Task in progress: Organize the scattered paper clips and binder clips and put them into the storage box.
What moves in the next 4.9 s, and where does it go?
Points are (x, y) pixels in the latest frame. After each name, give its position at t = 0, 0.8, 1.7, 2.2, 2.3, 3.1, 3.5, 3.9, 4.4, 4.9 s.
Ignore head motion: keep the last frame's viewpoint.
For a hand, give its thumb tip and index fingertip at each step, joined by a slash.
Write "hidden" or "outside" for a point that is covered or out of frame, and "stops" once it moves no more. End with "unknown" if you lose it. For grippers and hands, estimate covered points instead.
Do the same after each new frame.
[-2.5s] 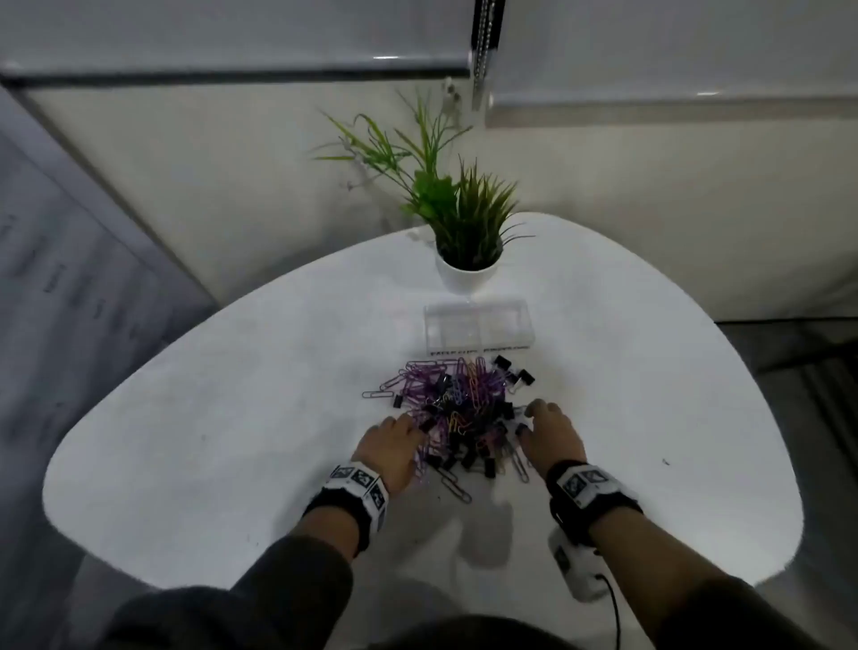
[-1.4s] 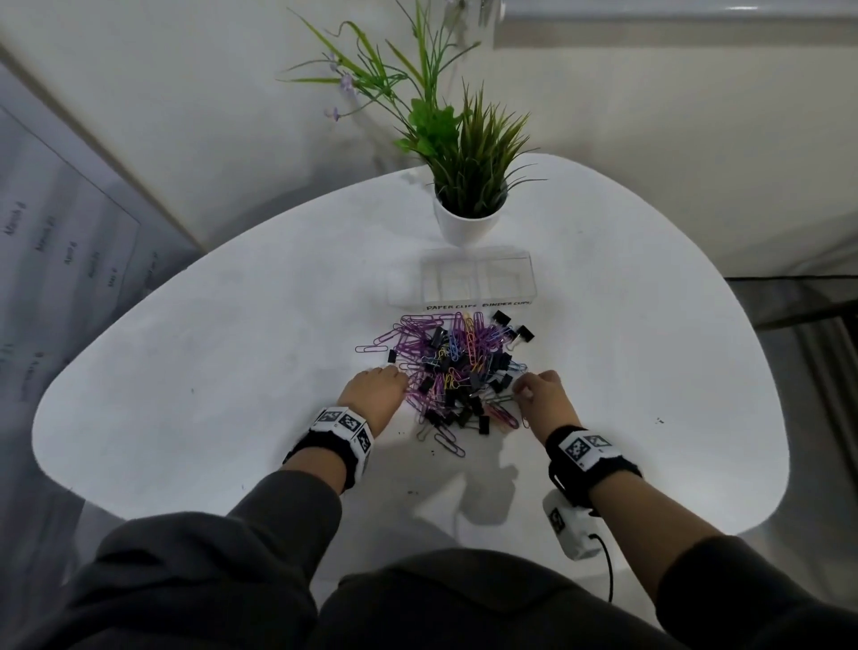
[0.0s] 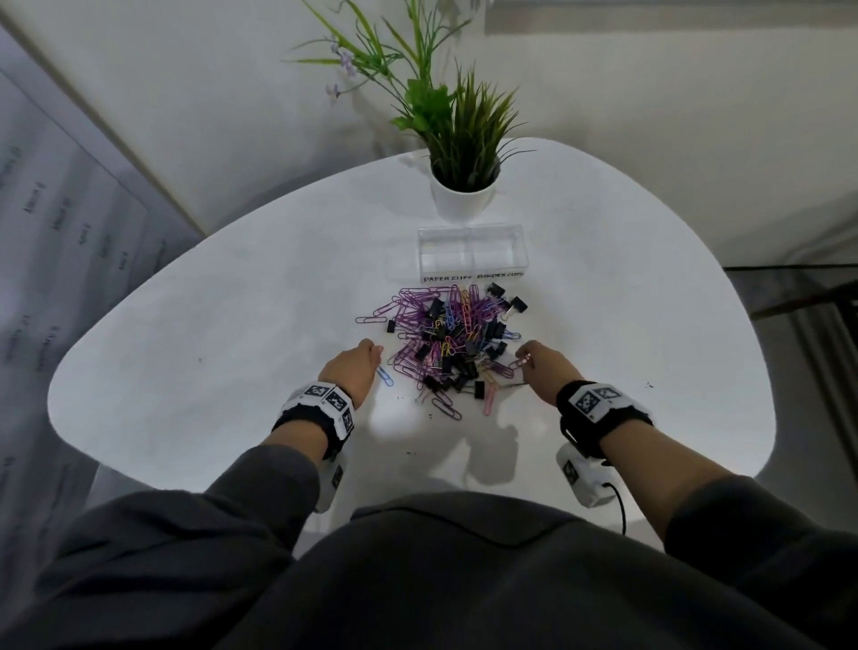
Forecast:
yellow paper clip: hidden hidden hidden hidden hidden (490, 377) (493, 375) (498, 366) (499, 364) (520, 344)
left hand: (374, 344)/(369, 358) (362, 355)/(377, 341) (375, 330)/(372, 332) (390, 375)/(386, 359) (393, 370)/(383, 365) (408, 354)/(392, 359) (410, 382)/(403, 363) (405, 372)/(394, 375) (387, 355)/(396, 340) (404, 347)/(407, 345)
right hand: (530, 362)/(521, 357) (528, 353)/(524, 347) (529, 354)/(525, 350) (497, 367)/(503, 363) (496, 368)/(501, 367) (489, 388)/(509, 391) (491, 388)/(506, 394) (499, 376)/(509, 386) (504, 378)/(514, 378) (522, 349)/(530, 361)

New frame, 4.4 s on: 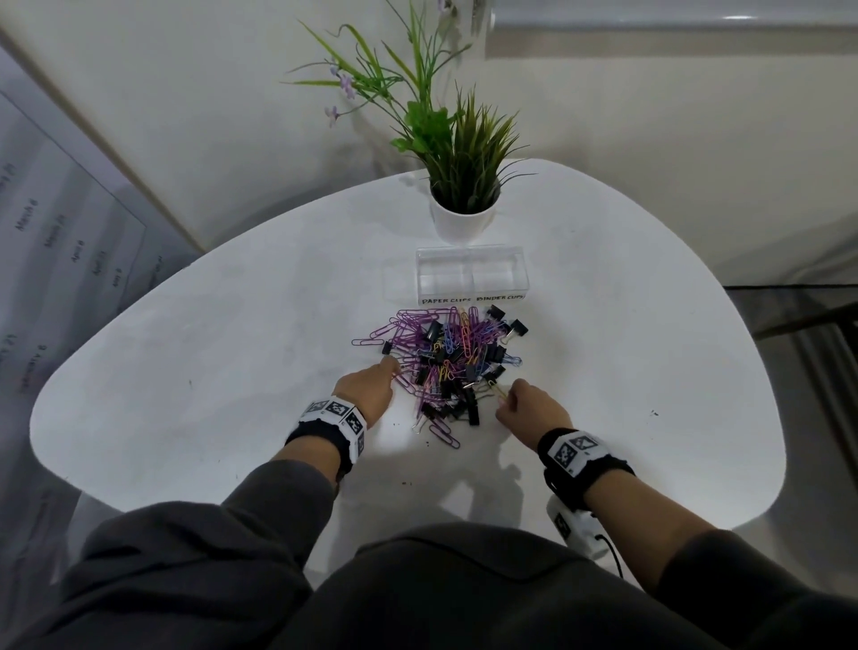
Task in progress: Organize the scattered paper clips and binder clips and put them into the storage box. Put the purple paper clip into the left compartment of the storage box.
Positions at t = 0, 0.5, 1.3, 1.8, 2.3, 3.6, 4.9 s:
yellow paper clip: (499, 390) (521, 369) hidden hidden hidden hidden hidden
purple paper clip: (444, 436) (444, 436) (444, 436) (444, 436) hidden (432, 272) hidden
left hand: (384, 380)/(393, 363) (401, 371)/(404, 369) (404, 377)/(400, 376) (407, 405)/(411, 404) (398, 400)/(394, 395) (361, 304)/(354, 312) (412, 327)/(423, 304)
right hand: (504, 405)/(514, 405) (523, 375)/(531, 387) (529, 377)/(534, 380) (480, 411)/(486, 412) (456, 416)/(455, 407) (437, 267)/(437, 263) (494, 328)/(476, 319)

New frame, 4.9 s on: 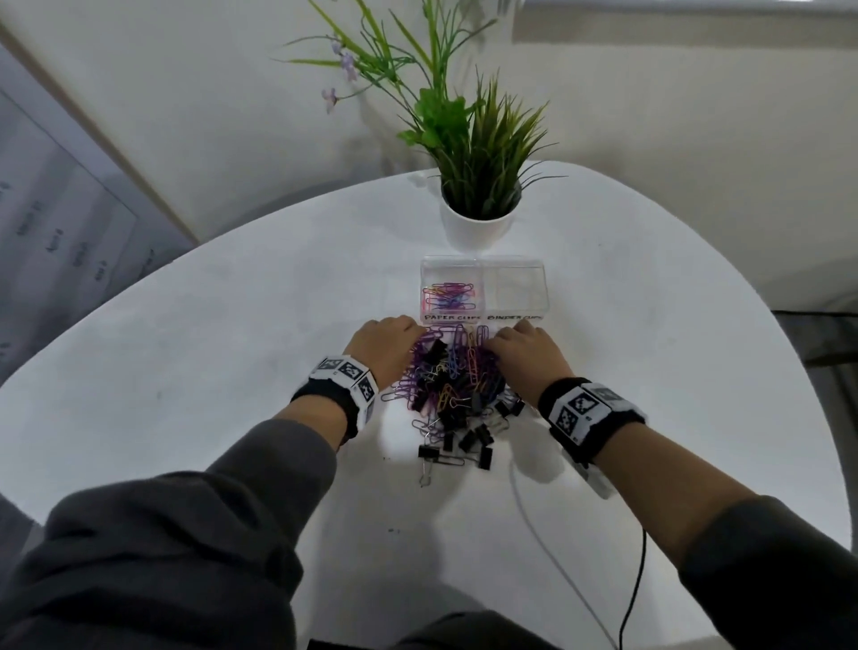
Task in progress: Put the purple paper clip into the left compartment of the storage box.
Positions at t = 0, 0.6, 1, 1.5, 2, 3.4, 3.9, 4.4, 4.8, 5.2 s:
bunch of purple paper clips: hidden hidden hidden hidden (411, 324) (391, 329) (397, 333) (401, 327) (393, 320) hidden
black binder clip: hidden hidden hidden hidden hidden hidden hidden (517, 344) (533, 345) (550, 345)
left hand: (411, 346)/(426, 319) (395, 338)/(410, 332) (418, 340)/(409, 330) (407, 347)/(413, 320) (411, 333)/(409, 330) (361, 334)/(382, 318) (390, 334)/(391, 321) (394, 323)/(398, 318) (384, 309)/(368, 330) (380, 321)/(363, 348)
right hand: (506, 353)/(486, 340) (503, 347)/(495, 347) (506, 331)/(520, 351) (504, 363)/(502, 350) (507, 342)/(516, 349) (516, 344)/(527, 345) (516, 342)/(528, 360) (539, 342)/(529, 338) (511, 337)/(523, 353) (495, 335)/(506, 356)

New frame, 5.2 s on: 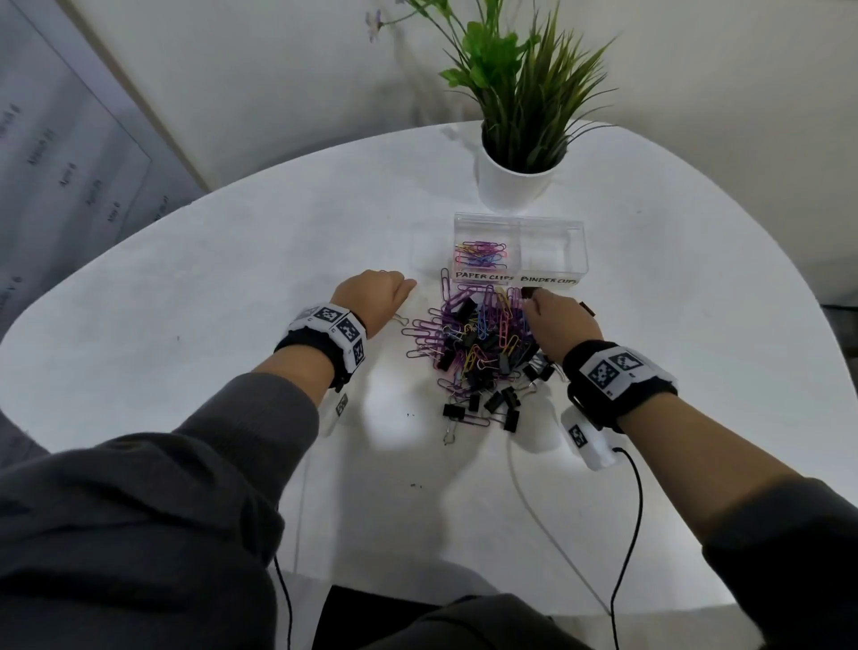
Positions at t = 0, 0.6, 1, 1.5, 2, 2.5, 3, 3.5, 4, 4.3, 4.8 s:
bunch of purple paper clips: hidden hidden hidden (420, 276) (419, 238) (496, 254) (482, 253) (482, 253) (482, 253) hidden hidden
left hand: (409, 275)/(389, 302) (441, 312)/(435, 305) (442, 310)/(431, 306) (416, 262)/(404, 270) (407, 218)/(408, 224) (500, 240)/(504, 225) (457, 281)/(429, 267) (419, 286)/(426, 275) (450, 290)/(433, 288) (439, 289)/(450, 281) (464, 289)/(464, 289)
right hand: (528, 297)/(538, 319) (506, 303)/(523, 299) (513, 303)/(524, 311) (518, 231)/(522, 235) (489, 235)/(491, 238) (534, 292)/(535, 301) (543, 312)/(541, 304) (555, 305)/(546, 296) (541, 304)/(523, 297) (530, 299)/(531, 311) (518, 320)/(520, 313)

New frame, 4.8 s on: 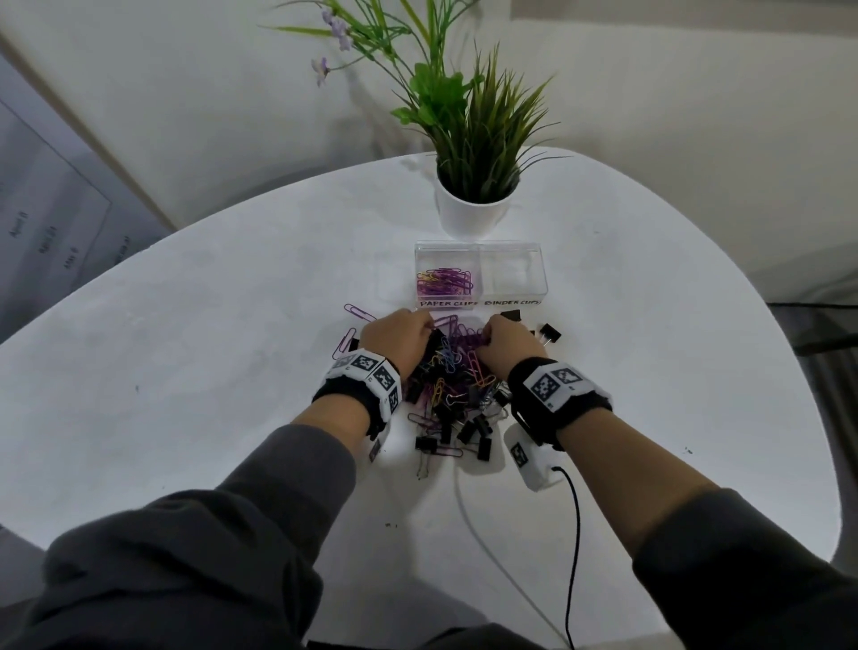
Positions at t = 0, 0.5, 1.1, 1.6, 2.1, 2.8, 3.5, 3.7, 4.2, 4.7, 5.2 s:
purple paper clip: (359, 312) (359, 312) (359, 312) (359, 312) (359, 312) (359, 312) (373, 311) (362, 312) (362, 312) (363, 316) (360, 336)
left hand: (429, 319)/(430, 318) (424, 332)/(421, 314) (397, 328)/(405, 322) (412, 306)/(392, 332) (407, 318)/(391, 331) (391, 322)/(373, 330) (369, 299)/(365, 307) (346, 289)/(355, 297) (326, 300)/(343, 297) (349, 350)/(362, 304) (355, 339)/(346, 332)
right hand: (485, 345)/(487, 338) (505, 324)/(502, 336) (460, 335)/(468, 327) (492, 320)/(479, 320) (471, 356)/(484, 360) (493, 352)/(493, 343) (503, 335)/(496, 333) (510, 333)/(493, 335) (497, 329)/(505, 340) (470, 347)/(471, 317) (474, 333)/(483, 334)

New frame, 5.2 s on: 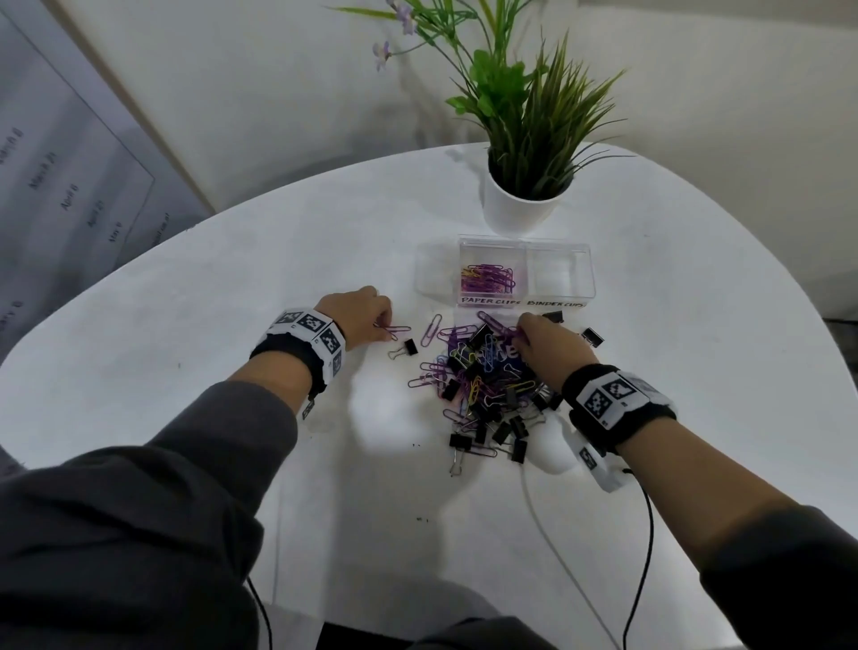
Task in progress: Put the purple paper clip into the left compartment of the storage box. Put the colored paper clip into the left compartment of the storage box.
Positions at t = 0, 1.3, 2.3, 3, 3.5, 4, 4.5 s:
left hand: (393, 331)/(384, 323) (433, 315)/(415, 327) (403, 266)/(411, 261) (502, 284)/(512, 272) (457, 346)/(470, 324) (446, 336)/(455, 326) (455, 349)/(451, 332)
right hand: (514, 333)/(523, 335) (499, 319)/(510, 323) (501, 261)/(489, 263) (601, 336)/(595, 340) (576, 353)/(569, 354) (559, 348)/(561, 347) (489, 339)/(500, 335)

